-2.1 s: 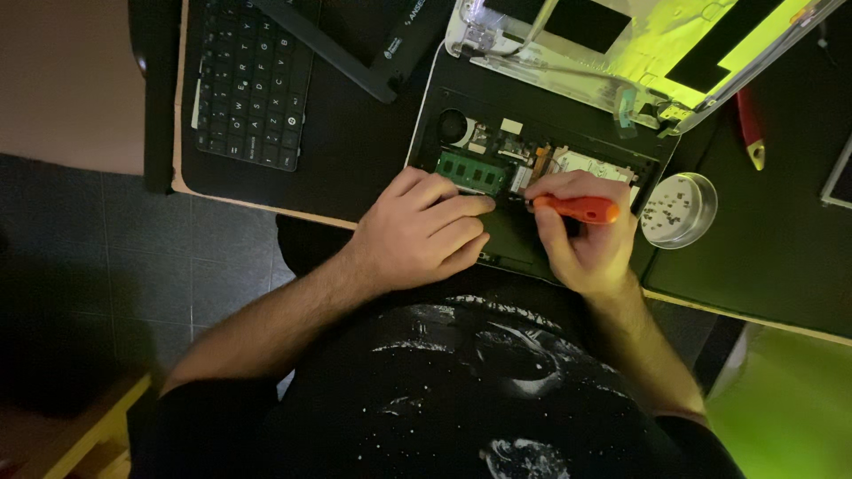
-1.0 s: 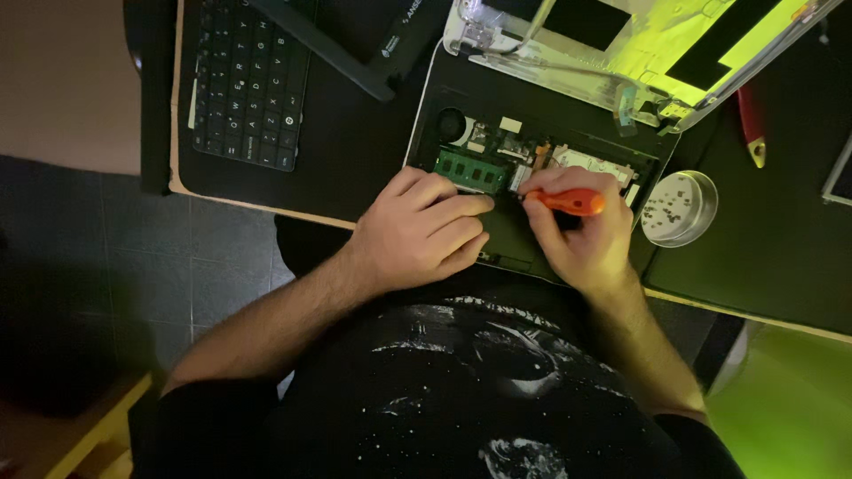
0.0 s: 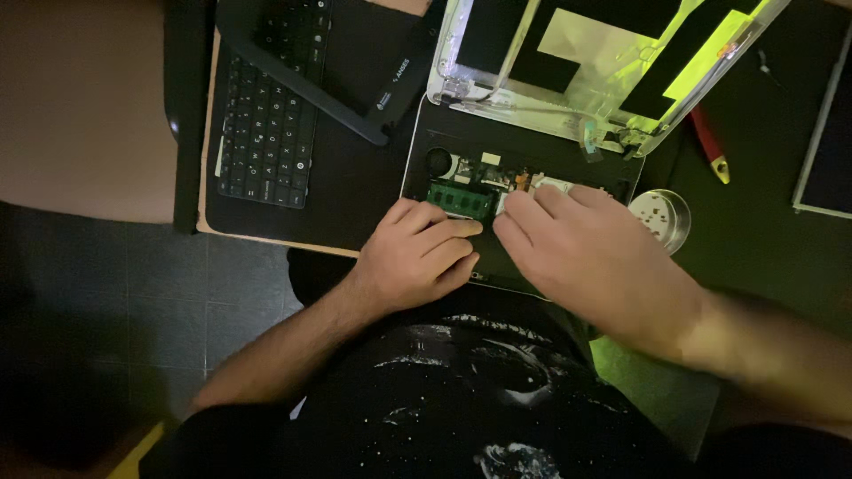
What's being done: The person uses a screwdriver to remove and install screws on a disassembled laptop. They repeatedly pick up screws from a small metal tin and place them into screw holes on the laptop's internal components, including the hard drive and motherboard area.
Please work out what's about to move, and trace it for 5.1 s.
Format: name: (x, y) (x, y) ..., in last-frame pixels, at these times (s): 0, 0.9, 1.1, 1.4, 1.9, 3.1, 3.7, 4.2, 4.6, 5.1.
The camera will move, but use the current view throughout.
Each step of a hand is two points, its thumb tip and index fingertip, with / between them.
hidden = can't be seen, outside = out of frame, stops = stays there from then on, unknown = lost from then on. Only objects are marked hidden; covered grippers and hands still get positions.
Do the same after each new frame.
right hand: (537, 226)/(527, 241) (549, 235)/(522, 236) (543, 219)/(530, 241) (531, 233)/(515, 242) (485, 252)/(512, 219) (532, 232)/(504, 231) (556, 231)/(492, 227) (552, 230)/(513, 227) (570, 227)/(525, 232) (547, 230)/(521, 243)

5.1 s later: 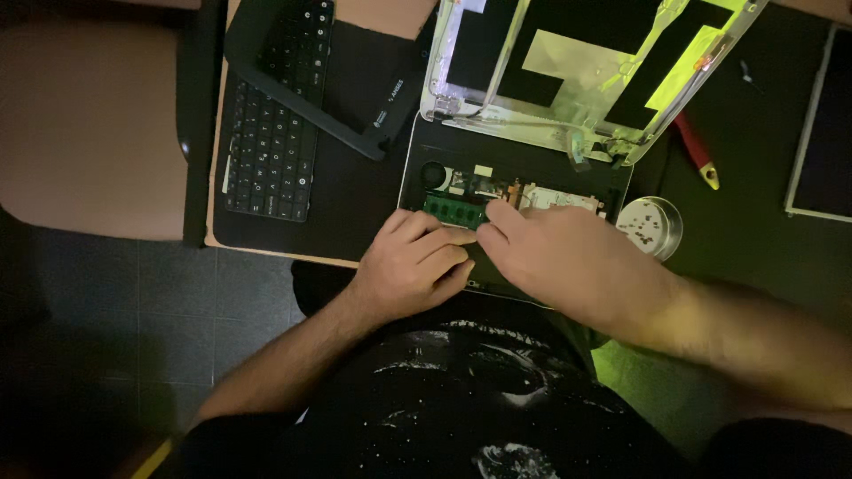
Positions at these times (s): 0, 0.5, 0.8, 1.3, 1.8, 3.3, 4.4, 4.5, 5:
orange-handled screwdriver: hidden hidden hidden hidden hidden (762, 252) (716, 272) (702, 272) (696, 274)
left hand: (473, 254)/(456, 260) (471, 250)/(459, 259) (471, 250)/(462, 259) (473, 251)/(462, 259) (472, 257)/(464, 259) (505, 244)/(505, 245) stops
right hand: (539, 236)/(515, 250) (514, 231)/(510, 232) (512, 226)/(510, 232) (506, 227)/(510, 236) (542, 251)/(539, 243) (756, 237)/(706, 229) (684, 259)/(682, 263) (675, 260)/(676, 266) (667, 264)/(670, 267)

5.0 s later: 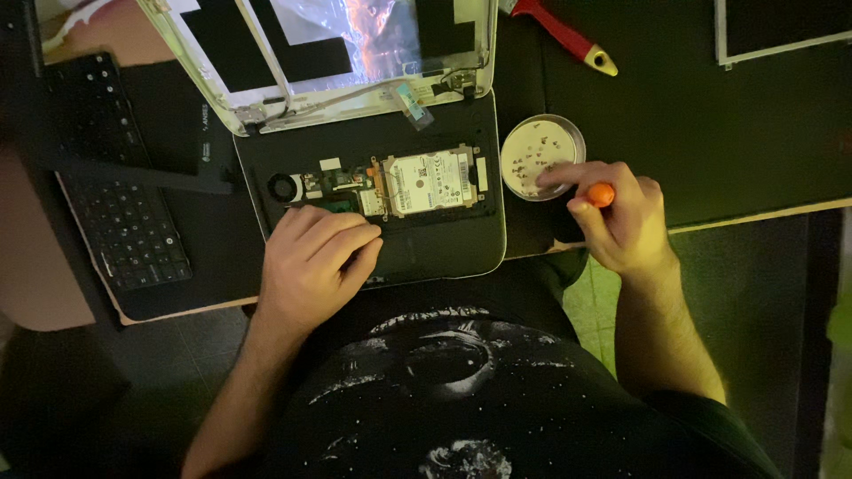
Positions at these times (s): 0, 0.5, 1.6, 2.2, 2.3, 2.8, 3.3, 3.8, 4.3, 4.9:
orange-handled screwdriver: (599, 196) (583, 203) (588, 182) (586, 181) (584, 182) (612, 181) (636, 174) (612, 162) (620, 161) (498, 228)
right hand: (560, 196)/(575, 194) (546, 200)/(563, 199) (552, 186)/(571, 179) (550, 183)/(569, 177) (547, 184)/(567, 179) (583, 186)/(587, 179) (605, 150)/(641, 149) (581, 140)/(615, 151) (571, 148)/(620, 156) (473, 235)/(510, 222)

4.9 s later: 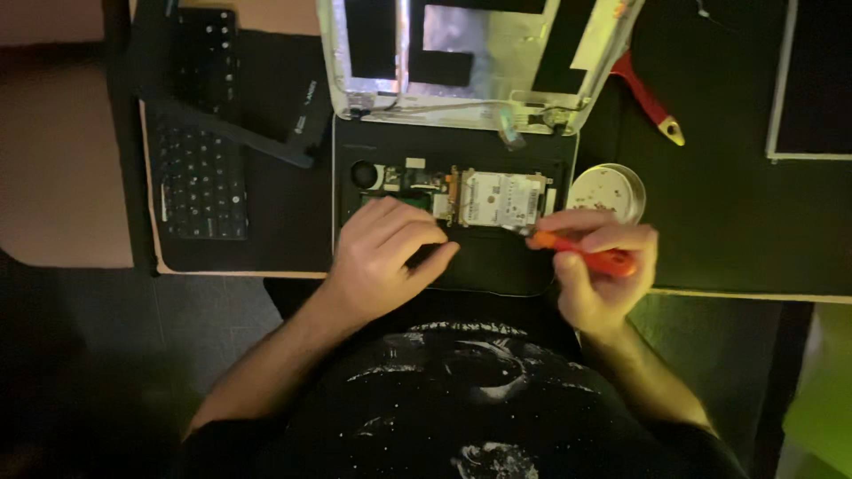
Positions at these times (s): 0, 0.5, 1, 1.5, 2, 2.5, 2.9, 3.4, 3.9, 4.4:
orange-handled screwdriver: (578, 250) (526, 258) (525, 260) (524, 264) (527, 269) (526, 262) (526, 257) (524, 252) (669, 171) (628, 160)
tiny dark screw: hidden hidden (463, 241) (458, 245) (458, 251) (457, 248) (456, 247) (460, 244) (508, 207) (558, 169)
left hand: (456, 238)/(444, 244) (460, 231)/(455, 242) (457, 239)/(454, 244) (456, 245)/(452, 245) (462, 253)/(457, 248) (456, 247)/(458, 251) (454, 247)/(459, 249) (458, 244)/(464, 243) (478, 263)/(464, 250) (536, 265)/(535, 204)
right hand: (556, 252)/(586, 247) (512, 261)/(541, 260) (514, 263)/(538, 261) (510, 270)/(537, 265) (517, 278)/(540, 276) (514, 265)/(544, 255) (500, 259)/(552, 245) (495, 255)/(550, 234) (628, 169)/(678, 141) (597, 162)/(653, 141)

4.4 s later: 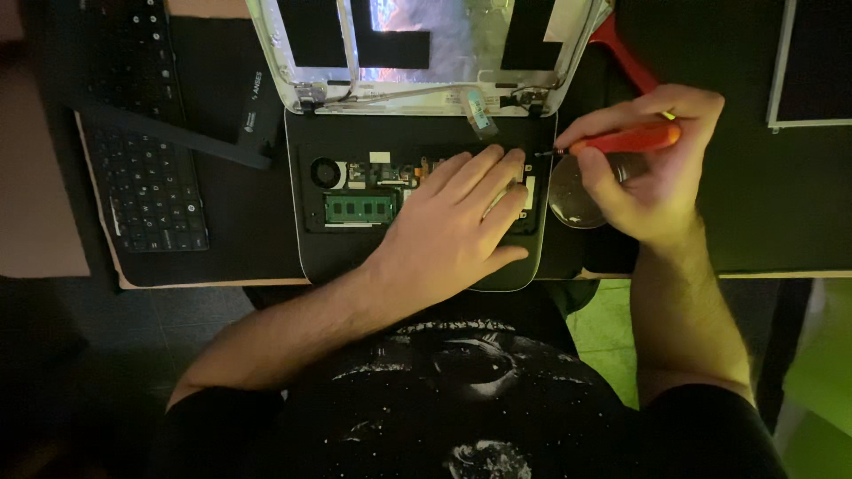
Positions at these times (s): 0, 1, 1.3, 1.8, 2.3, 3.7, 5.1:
orange-handled screwdriver: (614, 141) (603, 136) (585, 148) (565, 147) hidden (551, 149) (555, 151)
right hand: (580, 144)/(640, 119) (570, 137)/(622, 115) (555, 149)/(581, 124) (547, 136)/(616, 157) (547, 135)/(594, 145) (602, 161)/(583, 156) (566, 160)/(582, 154)

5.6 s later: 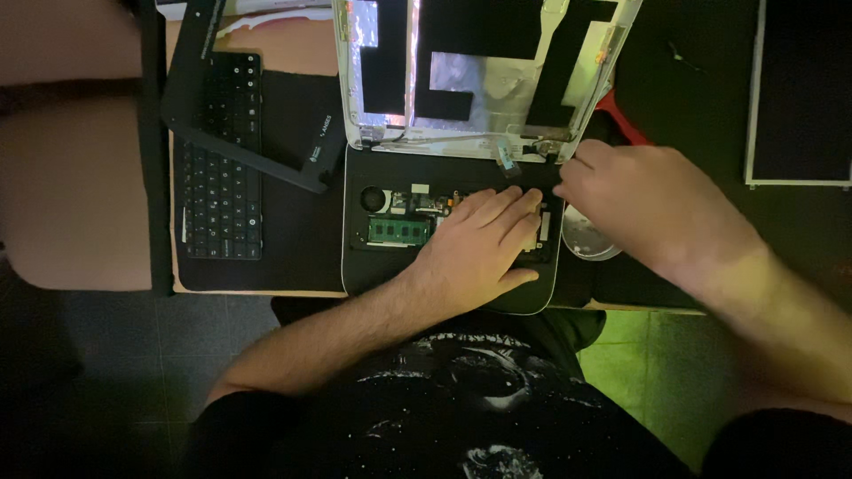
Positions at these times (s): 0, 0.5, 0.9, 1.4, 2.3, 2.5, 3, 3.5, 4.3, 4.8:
orange-handled screwdriver: hidden hidden hidden hidden (700, 232) (700, 233) (667, 238) (649, 247) (641, 247) (651, 247)
left hand: (531, 275)/(536, 216) (532, 277)/(535, 217) (531, 276)/(538, 215) (533, 277)/(537, 216) (533, 272)/(530, 232) stops
right hand: (569, 191)/(589, 191) (576, 196)/(583, 197) (561, 194)/(582, 193) (566, 187)/(583, 193) (691, 226)/(687, 224) (692, 223)/(688, 224) (648, 236)/(678, 230) (618, 243)/(652, 237) (609, 243)/(645, 240) (625, 242)/(659, 239)

